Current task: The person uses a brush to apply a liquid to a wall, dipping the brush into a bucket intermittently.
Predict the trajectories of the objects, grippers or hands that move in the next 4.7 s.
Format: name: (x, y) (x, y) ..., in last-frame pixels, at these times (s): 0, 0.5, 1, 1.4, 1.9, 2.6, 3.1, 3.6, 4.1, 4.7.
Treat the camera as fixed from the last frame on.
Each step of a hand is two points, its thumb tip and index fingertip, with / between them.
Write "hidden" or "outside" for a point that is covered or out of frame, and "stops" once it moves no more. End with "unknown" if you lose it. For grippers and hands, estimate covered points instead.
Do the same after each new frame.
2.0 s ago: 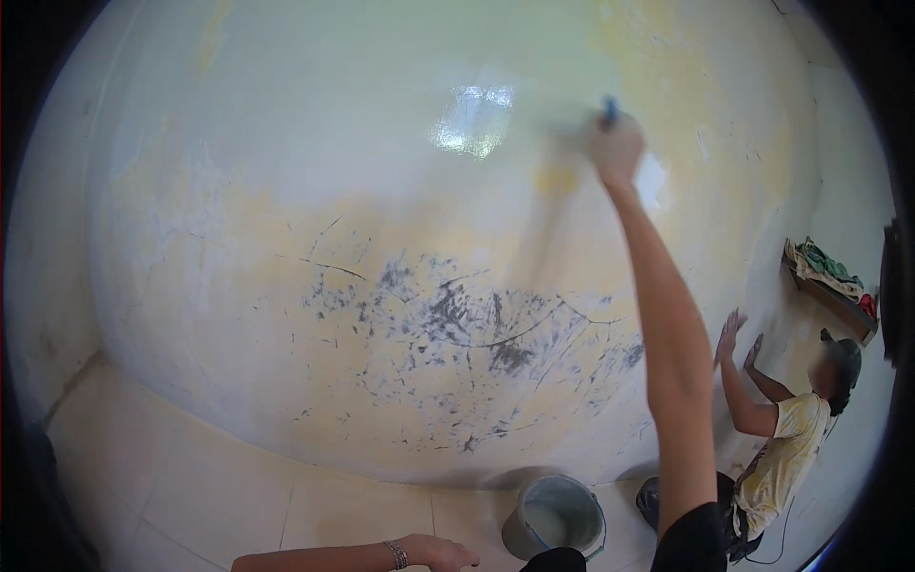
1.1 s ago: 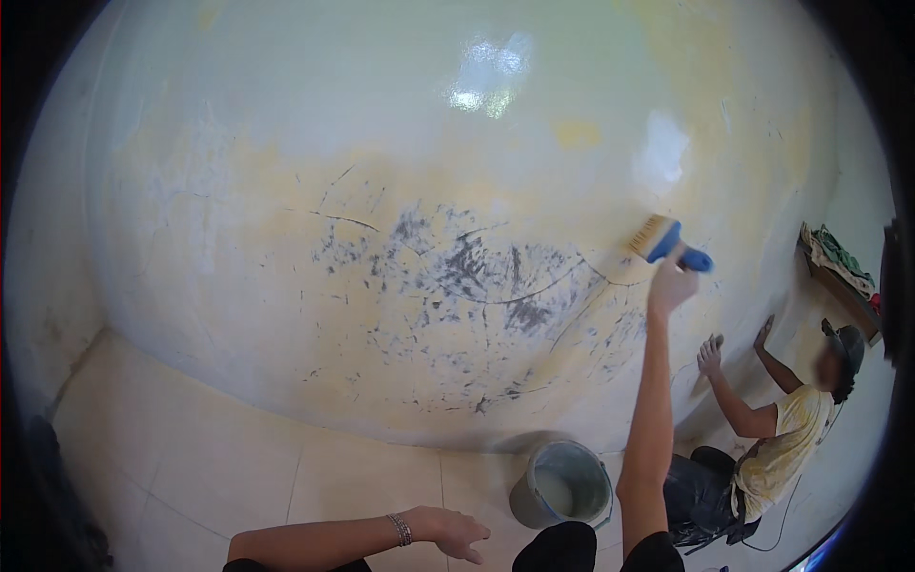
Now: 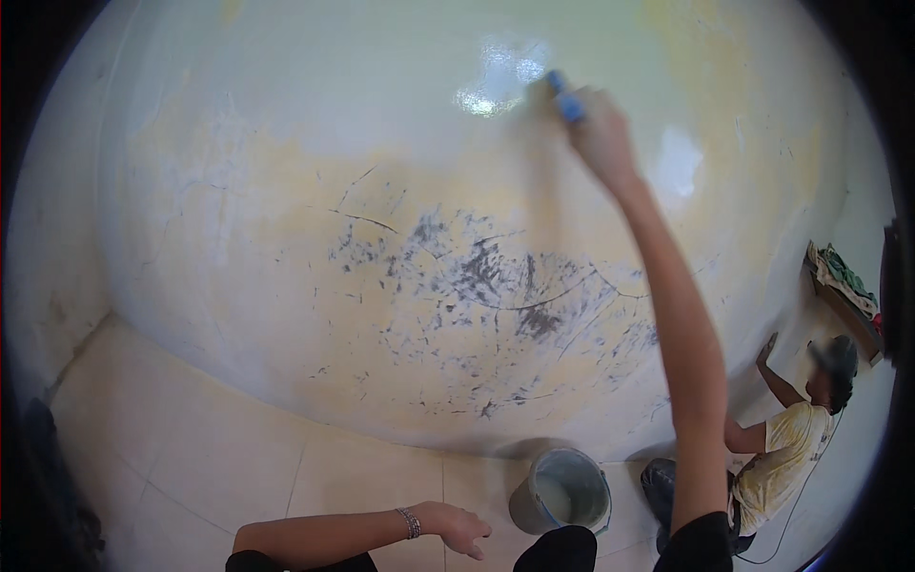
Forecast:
wide paintbrush with blue handle: (560, 94) (428, 177) (467, 93) (362, 222) outside (447, 72) (507, 205) (522, 197) (524, 269) (608, 184)
right hand: (569, 110)/(569, 101) (438, 186)/(441, 180) (482, 124)/(469, 105) (375, 232)/(375, 225) outside (463, 50)/(475, 58) (516, 246)/(502, 223) (534, 192)/(535, 184) (531, 312)/(521, 284) (624, 184)/(624, 175)

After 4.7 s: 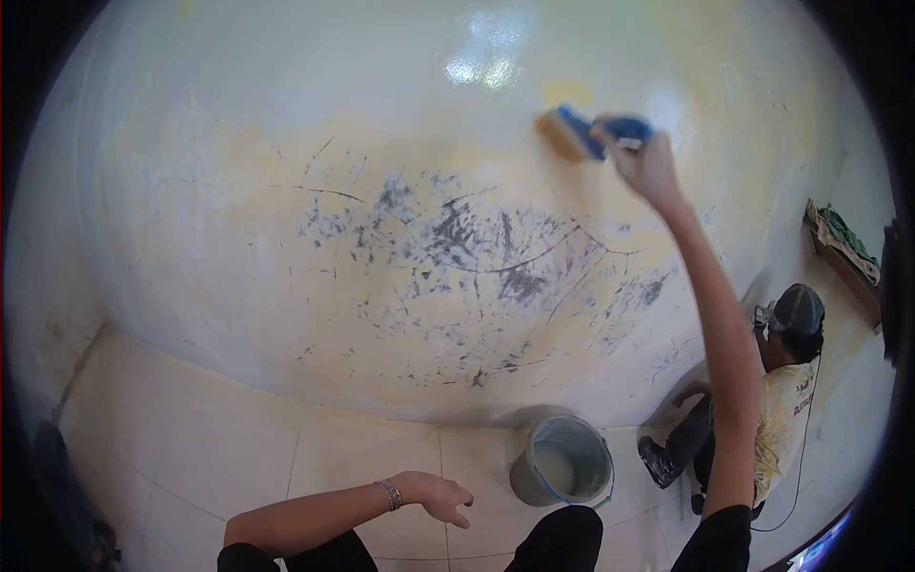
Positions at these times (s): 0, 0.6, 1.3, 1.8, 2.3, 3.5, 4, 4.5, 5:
wide paintbrush with blue handle: (583, 133) (497, 320) (624, 181) (632, 252) (733, 227) (666, 59) outside (711, 104) (347, 76)
left hand: (469, 527)/(466, 502) (465, 526)/(461, 503) (467, 523)/(461, 502) (454, 519)/(446, 499) (461, 509)/(454, 491) (459, 501)/(455, 481) stops
right hand: (600, 132)/(600, 123) (514, 359)/(501, 338) (639, 217)/(636, 201) (647, 262)/(649, 254) (750, 220)/(749, 228) (669, 67)/(670, 73) outside/(552, 0) (721, 89)/(726, 98) (354, 100)/(339, 83)

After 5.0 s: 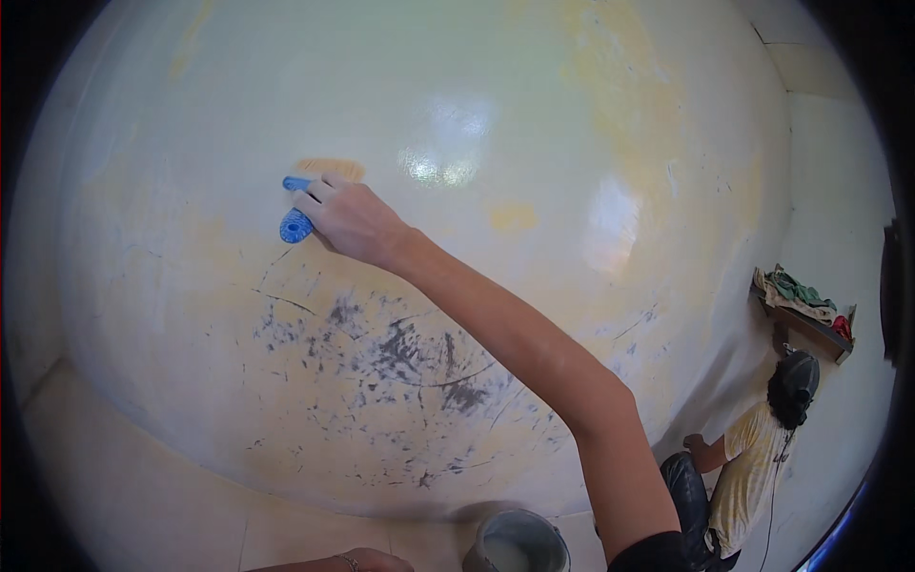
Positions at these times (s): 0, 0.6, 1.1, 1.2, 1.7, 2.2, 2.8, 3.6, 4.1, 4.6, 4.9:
wide paintbrush with blue handle: (310, 193) (604, 101) (332, 335) (328, 345) (505, 89) (402, 334) (472, 317) (581, 199) (450, 455) (475, 483) (515, 472)
right hand: (315, 219)/(302, 200) (609, 89)/(613, 100) (354, 364)/(329, 350) (352, 367)/(335, 348) (513, 88)/(521, 84) (428, 356)/(420, 344) (489, 369)/(464, 333) (596, 226)/(598, 207) (456, 482)/(462, 464) (514, 476)/(501, 482) (525, 475)/(521, 480)

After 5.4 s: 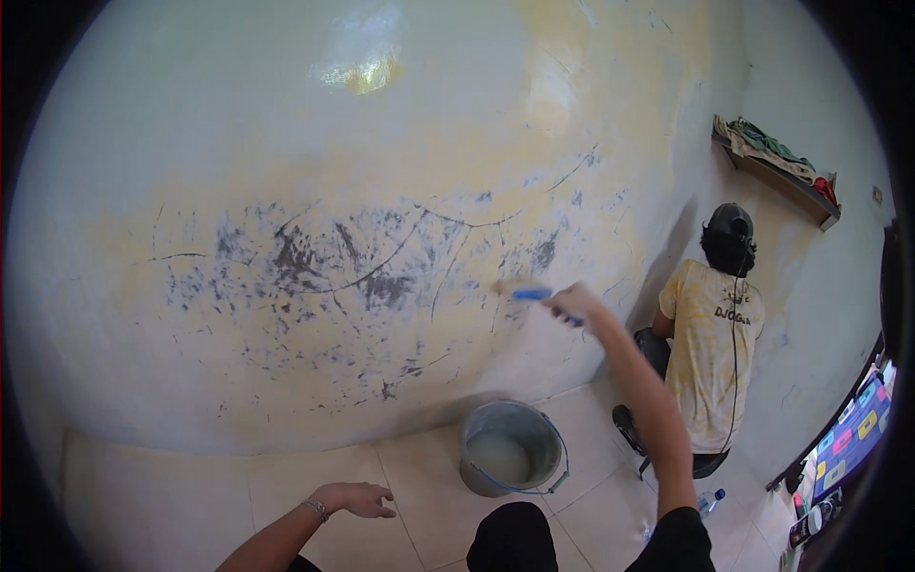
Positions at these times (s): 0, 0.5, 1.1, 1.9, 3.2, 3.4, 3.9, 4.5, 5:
wide paintbrush with blue handle: (532, 295) (598, 132) (535, 316) (551, 146) (425, 391) (396, 294) (361, 218) (410, 345) (342, 285)
left hand: (396, 515)/(389, 499) (392, 516)/(387, 501) (394, 518)/(389, 502) (403, 517)/(397, 500) (396, 524)/(393, 503) (389, 522)/(385, 503) (394, 526)/(391, 507) (383, 525)/(378, 507) (375, 526)/(368, 510)
right hand: (543, 303)/(552, 310) (609, 150)/(610, 138) (549, 331)/(549, 308) (559, 171)/(566, 151) (438, 408)/(442, 387) (413, 316)/(417, 288) (367, 255)/(376, 225) (406, 360)/(402, 359) (342, 320)/(350, 311)

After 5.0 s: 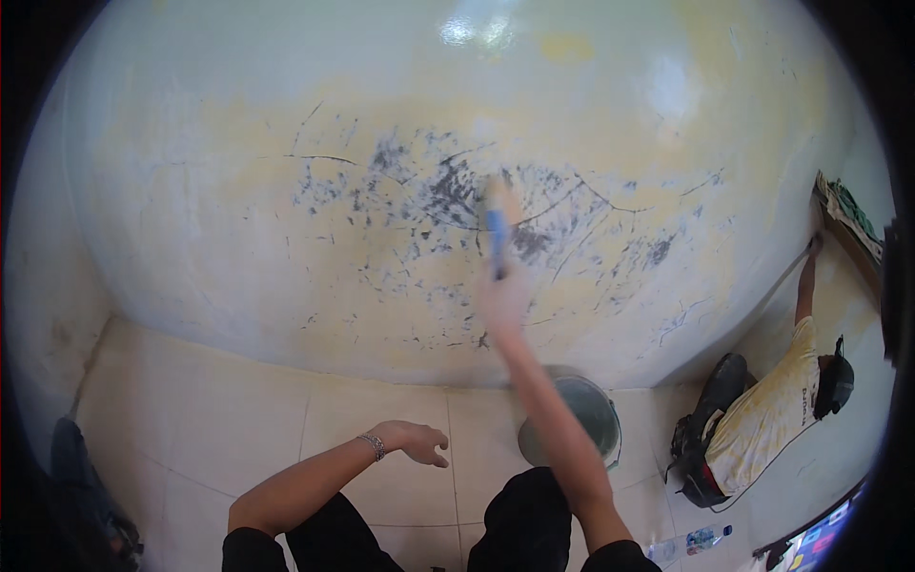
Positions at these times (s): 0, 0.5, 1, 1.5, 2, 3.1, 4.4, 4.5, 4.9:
wide paintbrush with blue handle: (496, 226) (626, 273) (742, 171) (627, 328) (727, 208) (752, 77) (715, 106) (696, 140) (703, 84)
right hand: (489, 259)/(495, 252) (639, 292)/(635, 284) (749, 197)/(749, 188) (639, 347)/(637, 335) (743, 226)/(740, 218) (758, 105)/(757, 100) (725, 133)/(729, 125) (709, 167)/(712, 154) (732, 100)/(724, 91)

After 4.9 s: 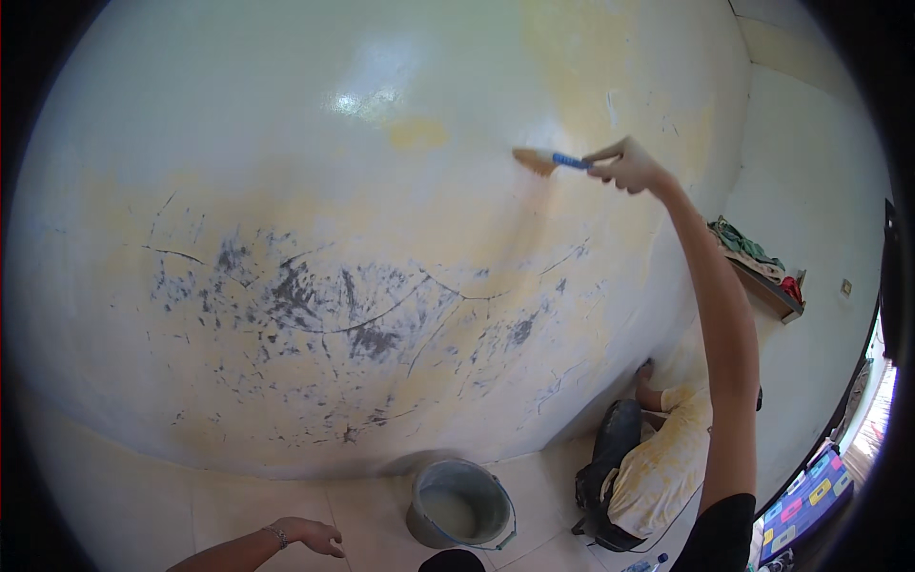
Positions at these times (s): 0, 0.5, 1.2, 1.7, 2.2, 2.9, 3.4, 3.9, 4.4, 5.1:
wide paintbrush with blue handle: (565, 160) (566, 112) (478, 112) (346, 269) (416, 49) (315, 458) (387, 430) (485, 432) (458, 437) (492, 427)
left hand: (346, 557)/(339, 540) (346, 556)/(340, 542) (354, 558)/(348, 539) (353, 559)/(346, 538) (359, 561)/(353, 541) (309, 478)/(317, 489) (330, 507)/(325, 510) (355, 514)/(349, 515) (372, 519)/(365, 518) (356, 520)/(347, 518)
right hand: (596, 172)/(589, 164) (581, 135)/(582, 128) (505, 133)/(508, 133) (379, 278)/(377, 272) (427, 67)/(440, 70) (318, 471)/(329, 467) (400, 447)/(402, 435) (480, 447)/(485, 444) (467, 449)/(468, 443) (496, 444)/(498, 434)

